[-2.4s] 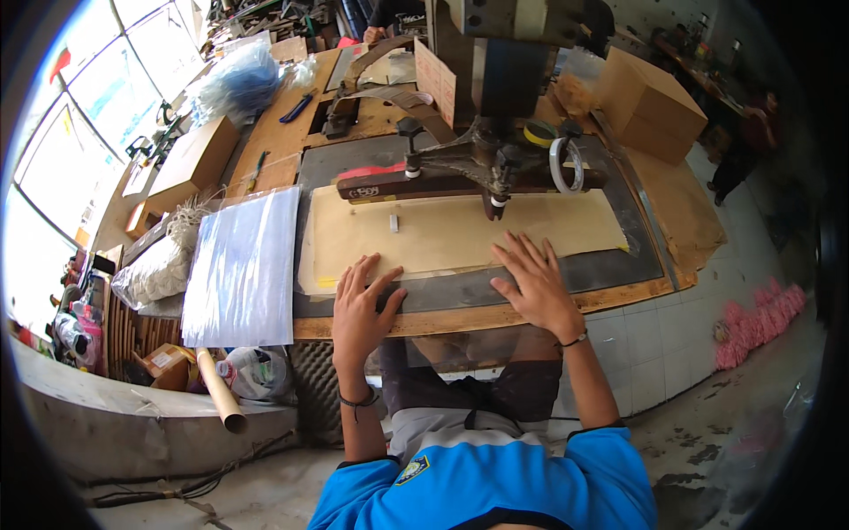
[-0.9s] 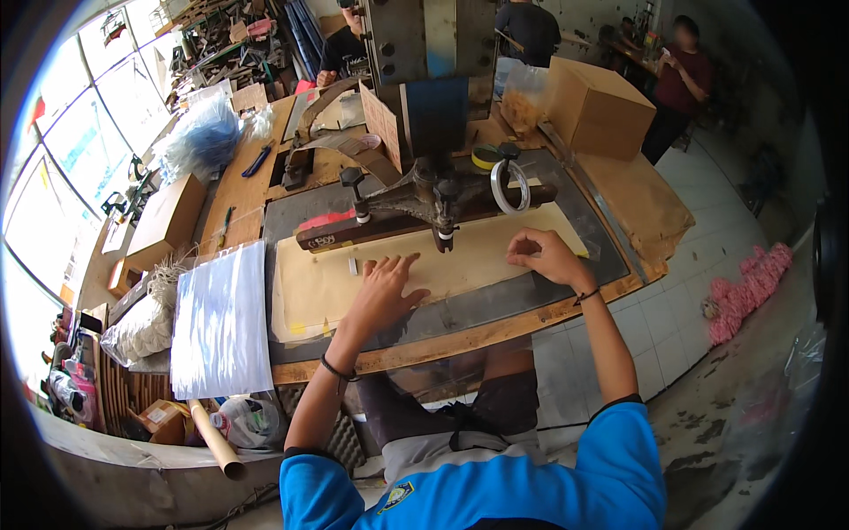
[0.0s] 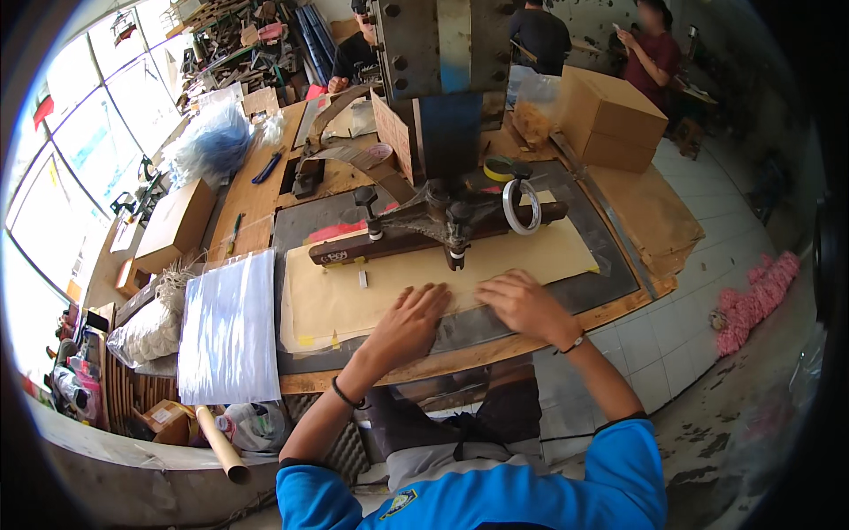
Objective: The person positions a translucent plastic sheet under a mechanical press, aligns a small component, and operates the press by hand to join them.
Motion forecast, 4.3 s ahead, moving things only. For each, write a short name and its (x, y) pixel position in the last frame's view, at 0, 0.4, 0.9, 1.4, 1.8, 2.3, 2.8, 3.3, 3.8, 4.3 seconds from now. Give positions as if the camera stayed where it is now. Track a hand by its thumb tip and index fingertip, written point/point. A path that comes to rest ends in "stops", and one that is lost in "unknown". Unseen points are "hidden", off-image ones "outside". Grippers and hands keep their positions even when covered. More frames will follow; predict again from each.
clear plastic sheet: (471, 351) (464, 356) (469, 360) (459, 372) (458, 344) (455, 315) (451, 307) (446, 308) (448, 306) (451, 299)
left hand: (433, 324)/(446, 293) (422, 339)/(416, 301) (452, 334)/(439, 297) (399, 340)/(376, 308) (436, 338)/(410, 296) (420, 289)/(395, 257) (414, 279)/(390, 249) (410, 279)/(388, 248) (405, 275)/(384, 247) (403, 273)/(381, 245)
right hand: (494, 307)/(481, 295) (497, 325)/(495, 288) (459, 338)/(460, 294) (512, 314)/(519, 279) (503, 310)/(506, 277) (482, 271)/(486, 240) (484, 264)/(488, 233) (488, 264)/(491, 234) (489, 261)/(493, 234) (480, 260)/(487, 228)

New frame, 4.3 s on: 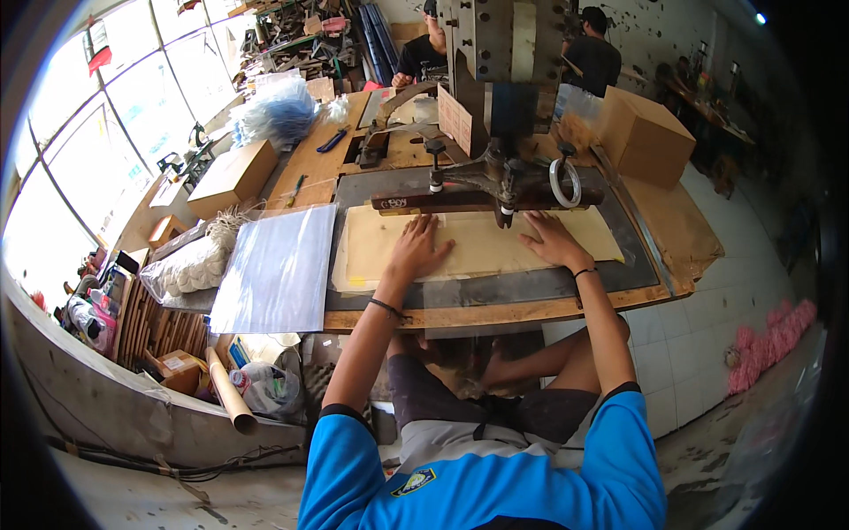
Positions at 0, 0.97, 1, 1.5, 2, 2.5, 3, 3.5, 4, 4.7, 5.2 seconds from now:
left hand: (450, 240)/(431, 215) (442, 245)/(423, 222) (440, 249)/(422, 224) (433, 267)/(416, 238) (431, 263)/(417, 235) (429, 264)/(424, 243) (429, 272)/(431, 257) (431, 284)/(429, 264) (432, 284)/(431, 266) (427, 295)/(428, 272) (427, 297)/(427, 275)
right hand: (519, 239)/(527, 214) (547, 251)/(549, 233) (548, 252)/(550, 233) (544, 258)/(548, 236) (538, 254)/(544, 232) (548, 250)/(551, 238) (559, 251)/(558, 245) (568, 268)/(566, 264) (568, 268)/(566, 265) (559, 286)/(560, 276) (561, 290)/(561, 283)

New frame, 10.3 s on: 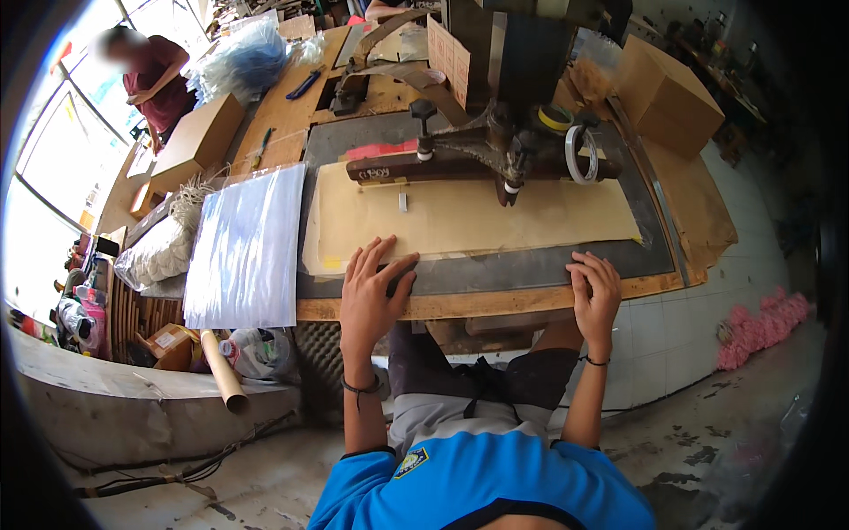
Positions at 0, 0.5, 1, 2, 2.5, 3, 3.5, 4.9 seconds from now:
clear plastic sheet: (484, 252) (480, 248) (475, 282) (502, 290) (506, 275) (518, 266) (522, 267) (559, 171)
left hand: (410, 275)/(412, 254) (409, 274)/(410, 253) (411, 274)/(407, 247) (510, 274)/(501, 256) (496, 250)/(488, 252) (519, 235)/(515, 237) (531, 225)/(524, 230) (453, 217)/(451, 188)
right hand: (574, 269)/(572, 268) (499, 258)/(508, 228) (500, 306)/(506, 259) (541, 274)/(541, 257) (552, 242)/(548, 224) (548, 248)/(545, 239) (550, 238)/(545, 234) (658, 178)/(658, 159)

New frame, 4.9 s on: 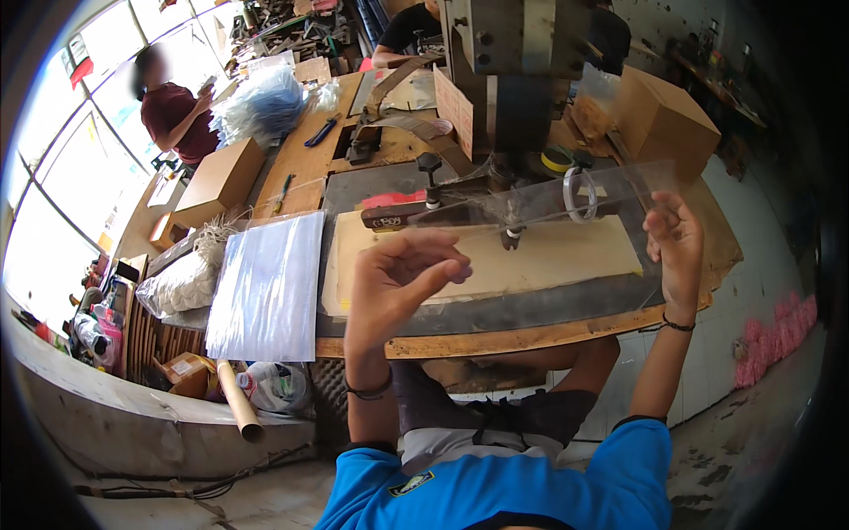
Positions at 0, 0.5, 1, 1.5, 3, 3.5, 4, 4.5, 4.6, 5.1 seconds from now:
clear plastic sheet: (550, 219) (538, 242) (546, 238) (563, 238) (555, 216) (523, 242) (557, 246) (632, 280) (640, 289) (719, 312)
left hand: (455, 267)/(454, 241) (454, 248)/(457, 225) (441, 221)/(447, 214) (451, 195)/(462, 197) (419, 150)/(433, 150) (492, 161)/(506, 153) (533, 220)/(536, 182) (615, 252)/(619, 209) (614, 258)/(619, 215) (510, 250)/(507, 219)
right hand: (647, 214)/(649, 195) (659, 222)/(654, 205) (660, 214)/(652, 208) (680, 205)/(666, 218) (677, 198)/(680, 198) (619, 177)/(615, 136) (621, 258)/(619, 232) (690, 305)/(689, 291) (697, 309)/(697, 295) (745, 318)/(750, 310)

